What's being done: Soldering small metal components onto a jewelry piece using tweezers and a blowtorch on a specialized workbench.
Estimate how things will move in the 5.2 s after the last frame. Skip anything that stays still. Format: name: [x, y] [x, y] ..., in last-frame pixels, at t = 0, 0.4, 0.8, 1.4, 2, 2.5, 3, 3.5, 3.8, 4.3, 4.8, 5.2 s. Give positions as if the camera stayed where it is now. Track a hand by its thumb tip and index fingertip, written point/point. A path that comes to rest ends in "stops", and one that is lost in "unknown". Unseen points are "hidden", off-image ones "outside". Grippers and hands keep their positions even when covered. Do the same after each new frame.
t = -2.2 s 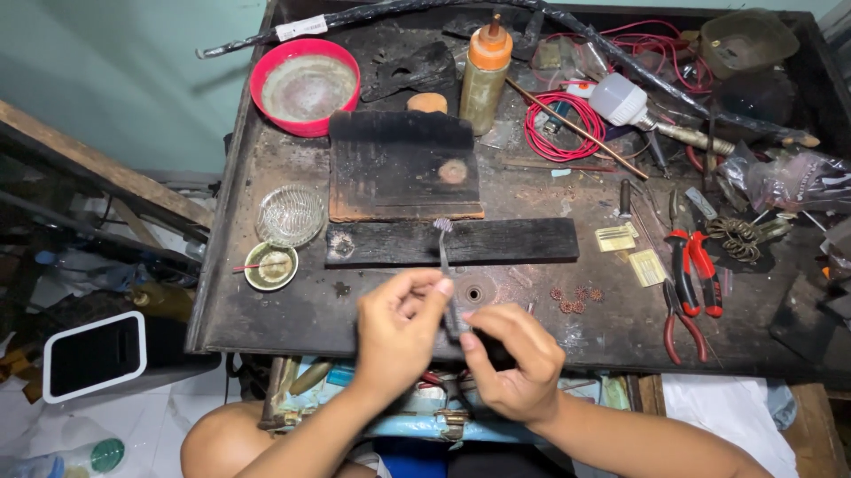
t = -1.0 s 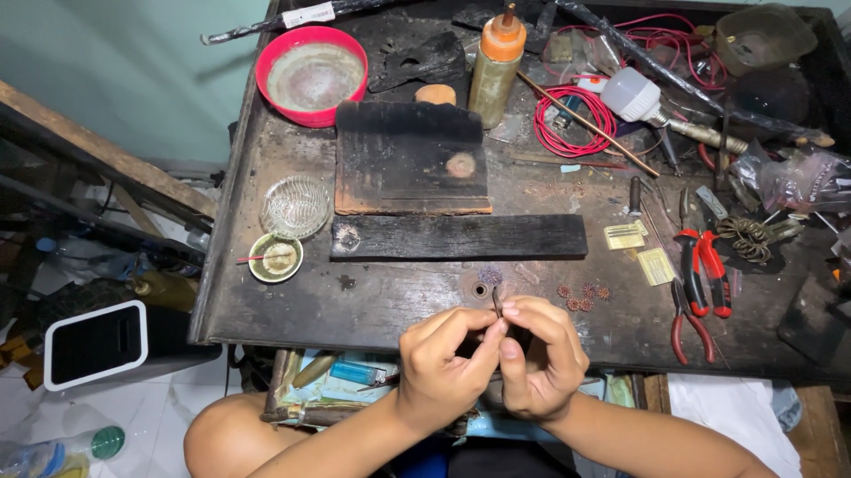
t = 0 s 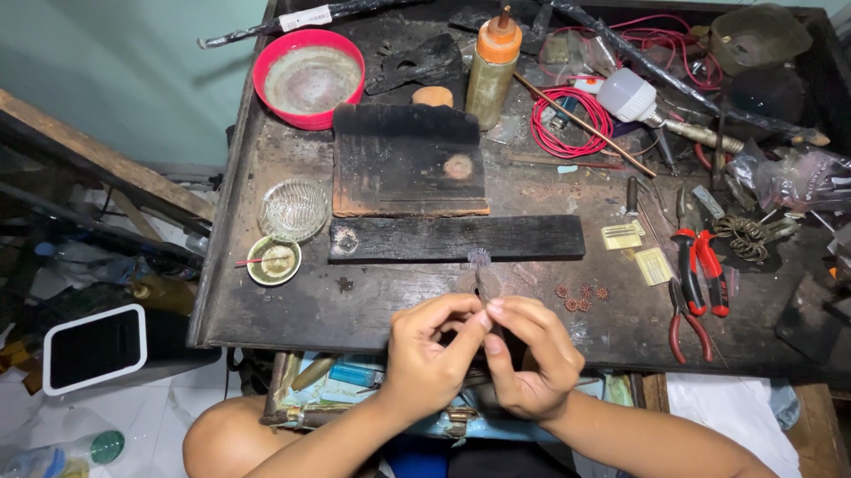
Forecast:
metal tweezers: [480, 308] [402, 259] [408, 219] [396, 242] [409, 277] [409, 276] [407, 272] [392, 247] [392, 239] [394, 237] [407, 258] [407, 259]
small round metal jewelry piece: [479, 258] [456, 250] stops
left hand: [487, 315]/[489, 315] [411, 259]/[422, 262] [402, 219]/[418, 224] [412, 246]/[413, 240] [424, 271]/[423, 266] [423, 272]/[420, 266] [413, 271]/[417, 266] [400, 238]/[404, 243] [403, 236]/[408, 240] [404, 236]/[410, 236] [423, 256]/[422, 250] [422, 257]/[421, 252]
right hand: [494, 334]/[495, 312] [457, 346]/[449, 327] [452, 344]/[451, 352] [528, 286]/[507, 321] [549, 271]/[518, 308] [544, 271]/[515, 308] [541, 269]/[513, 308] [534, 270]/[510, 311] stops

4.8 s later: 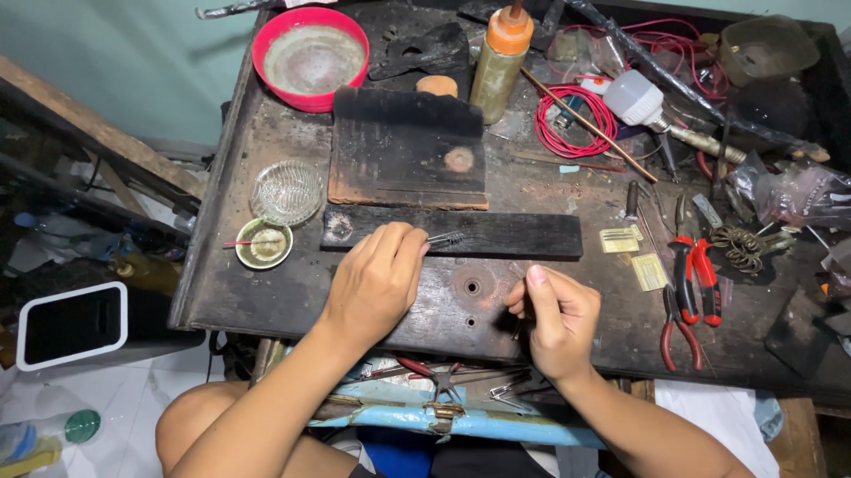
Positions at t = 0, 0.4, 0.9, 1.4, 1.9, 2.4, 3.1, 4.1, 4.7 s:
metal tweezers: [407, 246] [407, 247] [396, 222] [401, 215] [398, 215] [400, 218] [399, 220] stops
left hand: [424, 245]/[423, 239] [423, 246]/[422, 241] [407, 221]/[411, 226] [411, 216]/[417, 220] [411, 218]/[416, 220] [408, 217]/[415, 221] [408, 222]/[415, 224] stops

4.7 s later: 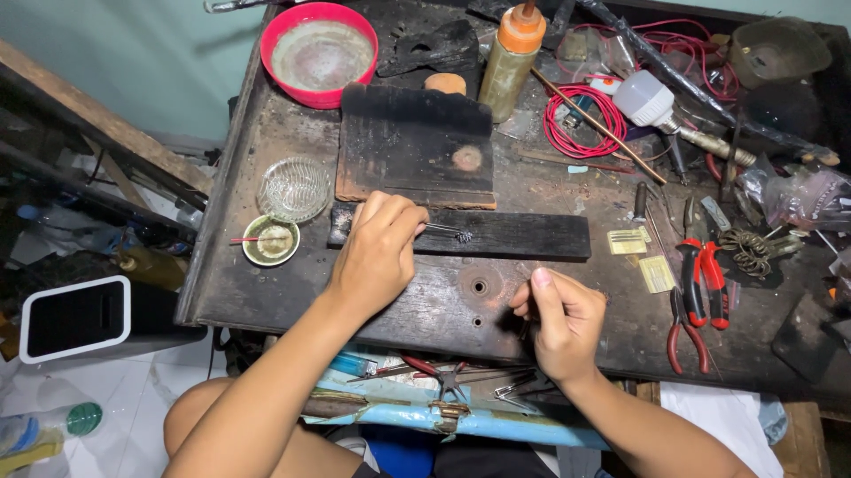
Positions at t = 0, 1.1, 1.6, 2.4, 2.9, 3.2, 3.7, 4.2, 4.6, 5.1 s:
metal tweezers: [407, 224] [373, 213] [412, 251] stops
small round metal jewelry piece: [464, 236] [433, 224] stops
left hand: [421, 223]/[425, 226] [377, 208]/[379, 208] [429, 246]/[429, 246] stops
right hand: [539, 268]/[513, 306] [542, 266]/[514, 306] [542, 241]/[547, 235] [526, 262]/[540, 216] stops

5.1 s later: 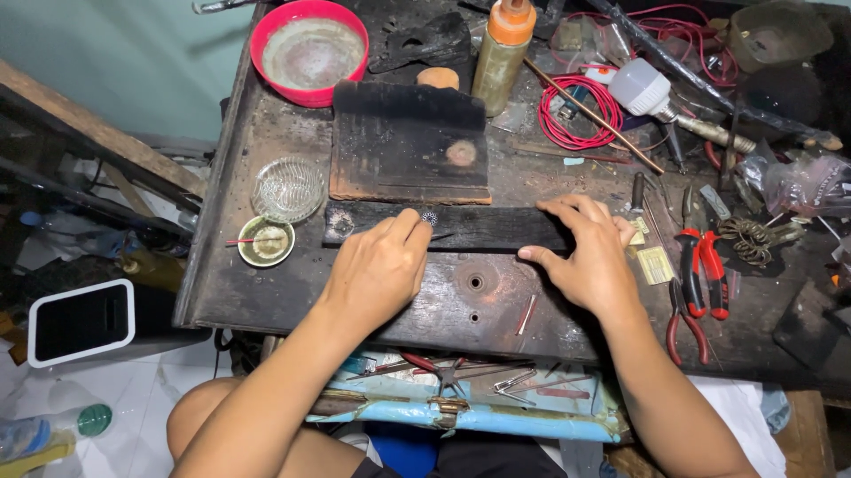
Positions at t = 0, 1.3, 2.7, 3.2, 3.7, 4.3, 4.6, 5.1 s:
metal tweezers: [406, 247] [405, 250] [401, 248] [377, 235] [375, 235] [376, 234] [368, 225] [326, 192]
small round metal jewelry piece: [428, 219] [428, 219] [428, 219] [428, 219] [428, 220] [430, 220] [421, 208] [376, 159]
long black charred block: [453, 227] [453, 227] [453, 227] [453, 227] [453, 227] [455, 228] [454, 226] [476, 202]
left hand: [422, 240]/[422, 240] [420, 243]/[420, 246] [416, 238]/[414, 242] [396, 232]/[392, 226] [395, 230]/[391, 229] [394, 231]/[391, 234] [383, 224]/[381, 221] [324, 193]/[327, 191]
right hand: [525, 255]/[540, 209] [525, 255]/[539, 208] [505, 254]/[505, 209] [508, 252]/[509, 208] [530, 263]/[528, 205] [531, 257]/[530, 206] [532, 252]/[532, 202] [559, 228]/[562, 172]

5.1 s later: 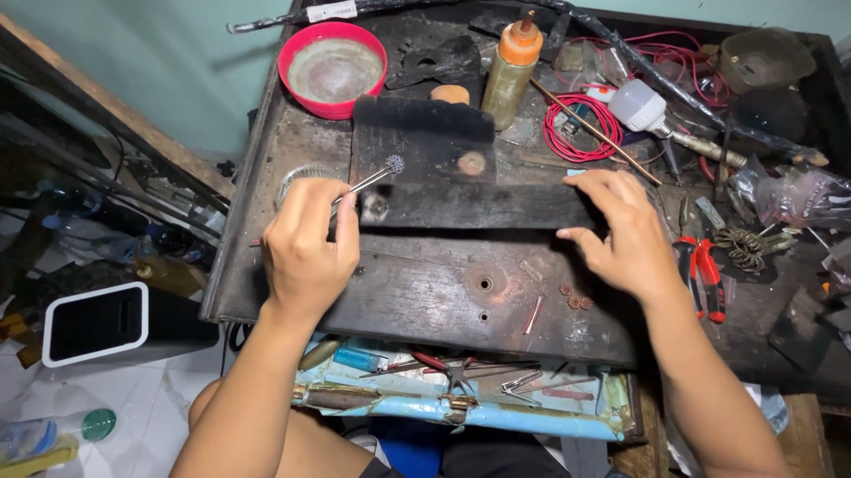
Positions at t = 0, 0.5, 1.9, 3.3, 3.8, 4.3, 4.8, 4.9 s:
metal tweezers: [348, 193] [346, 193] [370, 203] [428, 247] [429, 250] [430, 252] stops
small round metal jewelry piece: [395, 163] [394, 161] [419, 178] [476, 234] [476, 237] stops
long black charred block: [485, 206] [475, 140] [487, 201] [473, 243] stops
left hand: [346, 194]/[349, 192] [346, 191]/[348, 191] [370, 204]/[373, 202] [434, 245]/[438, 242] [436, 250]/[441, 249] stops
right hand: [562, 233]/[565, 181] [541, 161]/[556, 130] [561, 235]/[568, 186] [534, 249]/[536, 246] stops

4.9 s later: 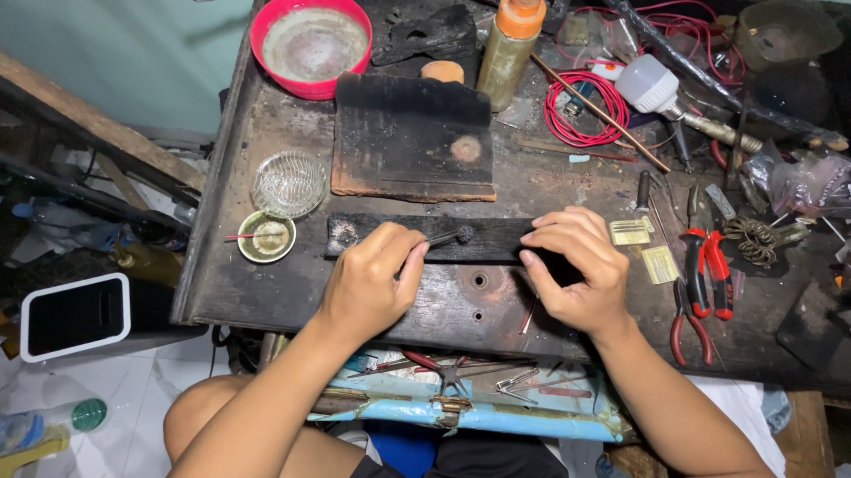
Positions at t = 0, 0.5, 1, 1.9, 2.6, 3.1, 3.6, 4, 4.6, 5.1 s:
metal tweezers: [416, 250] [420, 256] [430, 267] [396, 250] [403, 235] [403, 222] [407, 241] stops
left hand: [421, 247]/[427, 246] [425, 253]/[427, 254] [431, 266]/[434, 268] [404, 249]/[414, 244] [430, 239]/[436, 234] [412, 223]/[422, 222] [417, 238]/[423, 237] [416, 240]/[422, 236] [421, 240]/[431, 238] [411, 236]/[426, 236]

